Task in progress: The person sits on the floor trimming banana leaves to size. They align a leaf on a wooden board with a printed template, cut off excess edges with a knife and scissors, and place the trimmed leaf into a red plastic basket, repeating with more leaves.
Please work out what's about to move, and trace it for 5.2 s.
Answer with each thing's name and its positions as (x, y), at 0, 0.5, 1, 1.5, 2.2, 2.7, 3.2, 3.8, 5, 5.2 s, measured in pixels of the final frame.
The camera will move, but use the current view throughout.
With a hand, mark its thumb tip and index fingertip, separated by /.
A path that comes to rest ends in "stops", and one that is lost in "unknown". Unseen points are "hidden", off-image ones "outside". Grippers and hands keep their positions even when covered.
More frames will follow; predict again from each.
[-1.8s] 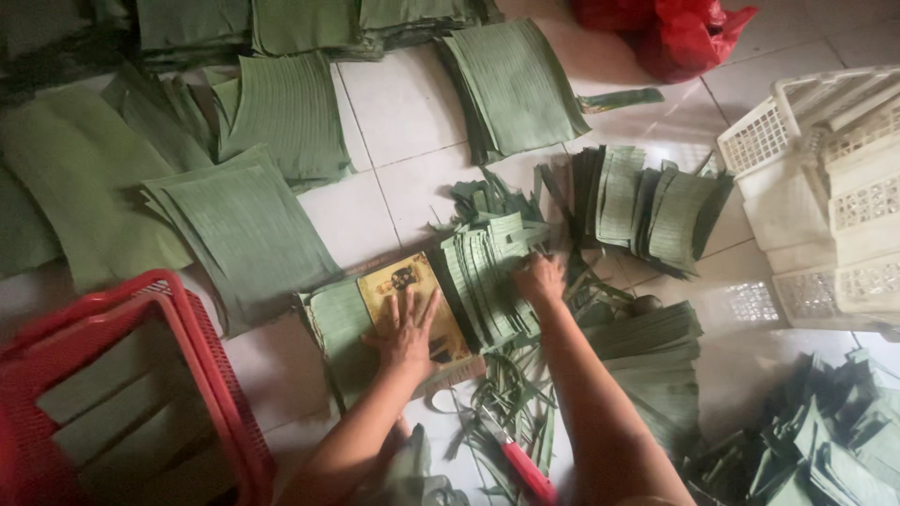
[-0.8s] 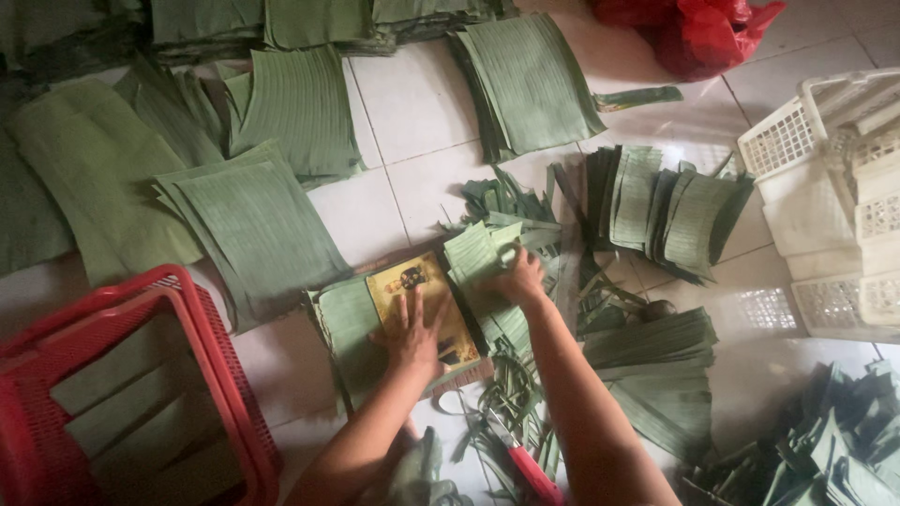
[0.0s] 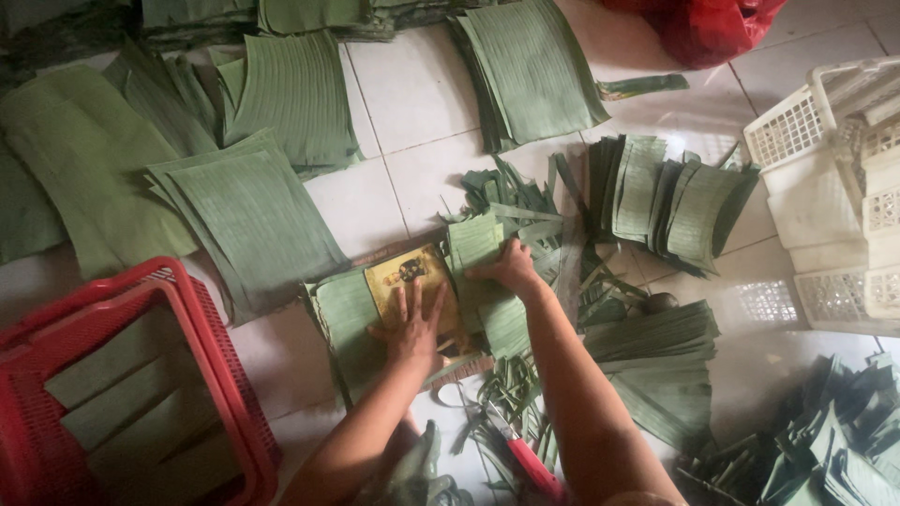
bunch of cut banana leaf strips: (491, 284) (489, 287) (470, 284) (492, 286) (488, 290) (498, 291) (517, 290) (732, 258) (720, 321) (725, 327)
left hand: (447, 362)/(442, 284) (444, 360)/(439, 291) (451, 358)/(439, 286) (449, 364)/(438, 284) (444, 367)/(435, 291) (453, 364)/(433, 291) (446, 369)/(434, 289) (441, 370)/(425, 293) stops
right hand: (464, 275)/(508, 240) (465, 276)/(508, 244) (461, 283)/(488, 258) (472, 271)/(486, 238) (466, 276)/(482, 239) (481, 270)/(481, 253) (494, 274)/(497, 252) (749, 231)/(741, 225) (724, 270)/(760, 260) (602, 322)/(596, 314)

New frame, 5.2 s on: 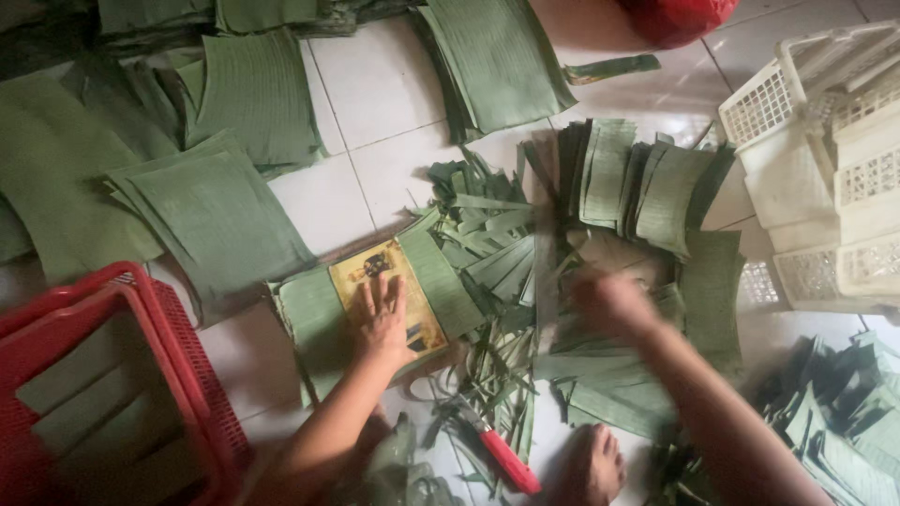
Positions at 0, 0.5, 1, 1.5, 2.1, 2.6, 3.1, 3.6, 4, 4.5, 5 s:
yellow printed template card: (387, 301) (393, 301) (398, 300) (394, 299) (393, 299) (388, 302) (394, 301) (403, 292) (410, 294) (405, 305) (357, 339)
red-handled knife: (502, 455) (500, 436) (431, 281) (435, 300) (544, 333) stops
stack of banana leaf sheets: (359, 313) (359, 313) (359, 313) (359, 313) (359, 313) (359, 313) (359, 313) (353, 322) (356, 329) (358, 330) (312, 337)
bunch of banana leaf offcuts: hidden hidden (428, 273) (428, 273) (449, 286) (596, 275) (617, 314) (617, 332) stops
left hand: (415, 357)/(399, 277) (419, 355)/(403, 273) (415, 347)/(407, 285) (411, 345)/(406, 280) (418, 355)/(404, 277) (415, 361)/(396, 284) (414, 320)/(404, 277) (431, 316)/(428, 302) (428, 336)/(425, 335) (427, 328)/(425, 315) (449, 390)/(456, 357)
right hand: (585, 299)/(579, 291) (522, 472)/(524, 460) (448, 294)/(456, 287) (455, 326)/(458, 311) (485, 308)/(498, 284) (605, 261)/(600, 249) (598, 232)/(607, 208) (307, 276)/(308, 266) (285, 271)/(301, 271) (357, 308)/(334, 288) (341, 302)/(332, 291)

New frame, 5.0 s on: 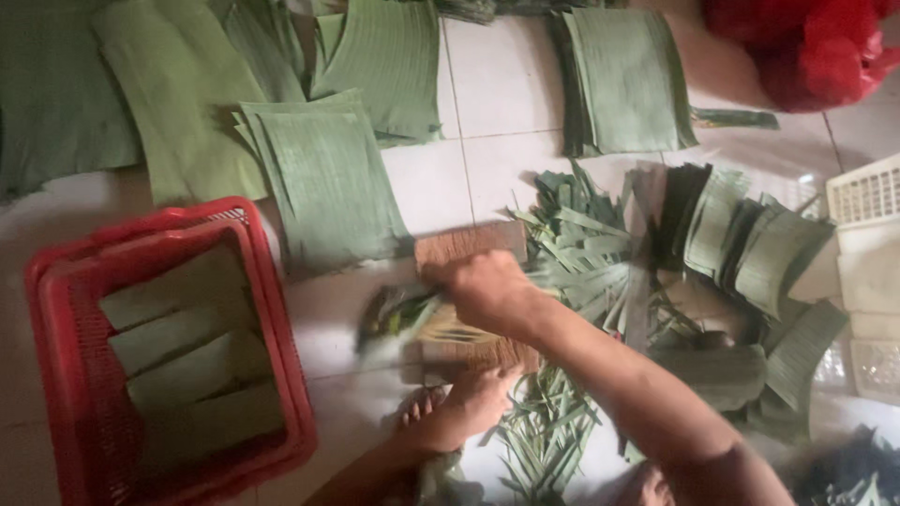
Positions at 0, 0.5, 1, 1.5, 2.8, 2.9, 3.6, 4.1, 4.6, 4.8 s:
yellow printed template card: (457, 330) (448, 303) (423, 314) (444, 305) (463, 296) stops
red-handled knife: (615, 364) (615, 364) (615, 364) (615, 364) (615, 364) (615, 364) (620, 332) (526, 284) (503, 269) (502, 265)
stack of banana leaf sheets: (429, 320) (479, 296) (458, 303) stops
left hand: (510, 396)/(524, 364) (404, 303)/(409, 310) (395, 321)/(392, 324) (392, 322)/(387, 316) (450, 331)/(463, 280) (451, 326)/(461, 280) (460, 350)/(456, 267) (458, 339)/(453, 268) (451, 332)/(453, 269) (446, 325)/(452, 269)
right hand: (449, 289)/(439, 276) (497, 319)/(506, 308) (468, 377)/(460, 380) (457, 309)/(487, 293) (483, 301)/(499, 284) (518, 295)/(525, 290) (607, 335)/(622, 334) (513, 297)/(522, 289) (487, 278)/(504, 272) (483, 274)/(495, 258)

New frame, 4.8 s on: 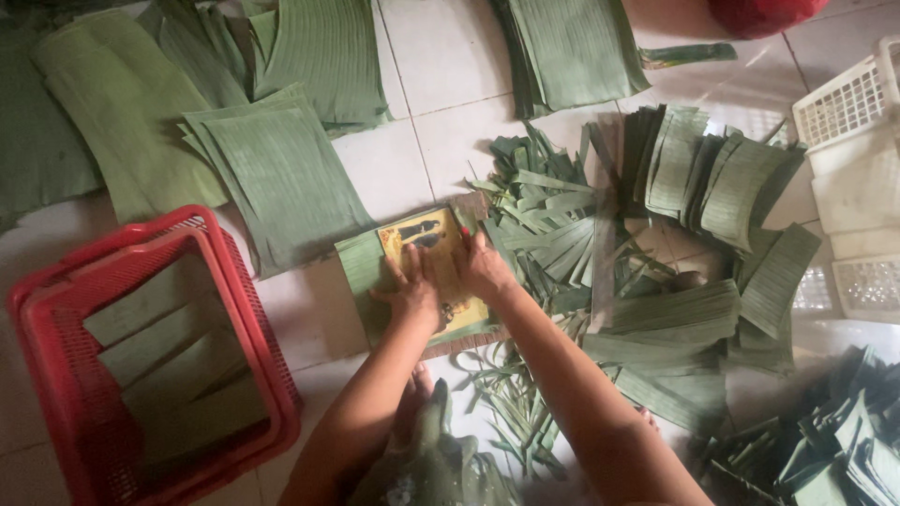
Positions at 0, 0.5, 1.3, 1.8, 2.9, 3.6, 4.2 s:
red-handled knife: (465, 236) (483, 282) (513, 336) (468, 239) (495, 284) (467, 236) (524, 355)
left hand: (425, 303)/(424, 248) (436, 320)/(424, 248) (442, 321)/(424, 246) (429, 295)/(426, 244) (438, 317)/(424, 247) (428, 291)/(428, 246) (446, 319)/(426, 245)
right hand: (452, 248)/(463, 232) (481, 298)/(493, 287) (508, 354)/(512, 336) (457, 256)/(458, 248) (492, 305)/(502, 296) (455, 254)/(464, 241) (521, 372)/(526, 349)

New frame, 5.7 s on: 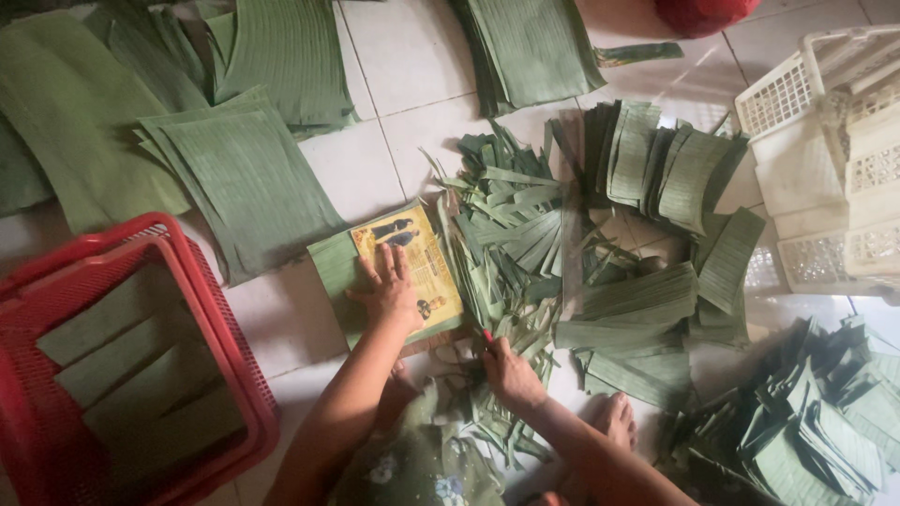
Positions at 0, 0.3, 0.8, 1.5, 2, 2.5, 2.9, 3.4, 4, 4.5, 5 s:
yellow printed template card: (408, 270) (408, 270) (406, 271) (407, 272) (408, 270) (408, 271) (411, 274) (412, 273) (411, 270) (435, 257) (526, 167)
red-handled knife: (488, 337) (492, 309) (478, 285) (507, 255) (527, 306) (511, 272) (449, 212) (470, 208) (537, 226) stops
left hand: (421, 320)/(396, 246) (422, 322)/(396, 246) (424, 321)/(395, 247) (423, 323)/(397, 248) (421, 323)/(396, 248) (423, 321)/(398, 247) (412, 295)/(401, 247) (415, 293)/(402, 248) (414, 312)/(401, 249) (407, 303)/(395, 266) (382, 269)/(386, 274)
right hand: (490, 354)/(498, 348) (489, 326)/(496, 320) (483, 295)/(490, 289) (501, 263)/(507, 265) (517, 321)/(521, 323) (504, 286)/(510, 286) (457, 225)/(463, 218) (476, 218)/(490, 216) (449, 279)/(468, 256) (472, 254)/(473, 252) (460, 319)/(449, 324)

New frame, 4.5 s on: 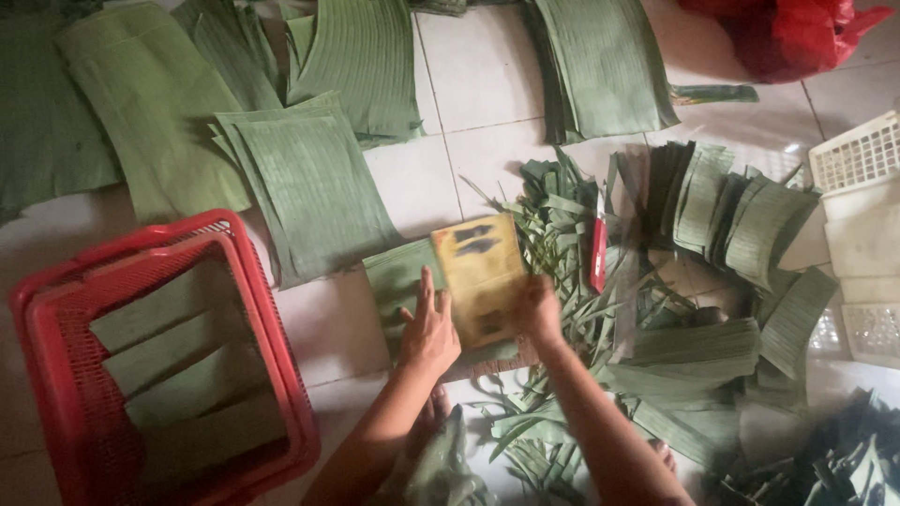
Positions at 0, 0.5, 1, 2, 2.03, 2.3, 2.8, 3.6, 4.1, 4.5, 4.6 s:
yellow printed template card: (482, 280) (589, 199) stops
stack of banana leaf sheets: (429, 302) (438, 302) (448, 306) (445, 302) stops
long metal ruler: (627, 259) (627, 259) (627, 259) (627, 259) (627, 259) (627, 259) (628, 259) (554, 250) (482, 297) (497, 314) (496, 314)
left hand: (452, 325)/(444, 286) (429, 286)/(431, 292) (426, 286)/(424, 228) (434, 322)/(378, 303) (436, 322)/(379, 304) (437, 326)/(389, 281) (444, 333)/(478, 304) (480, 346)/(481, 294) (485, 356)/(483, 291) (493, 357)/(488, 290) (496, 357)/(487, 291)
right hand: (522, 282)/(522, 278) (506, 349)/(492, 352) (412, 383)/(402, 384) (510, 333)/(511, 336) (512, 330)/(513, 333) (511, 329)/(511, 330) (583, 314)/(589, 305) (557, 341)/(557, 340) (503, 371)/(511, 380) (596, 274)/(608, 274) (589, 252)/(611, 250)

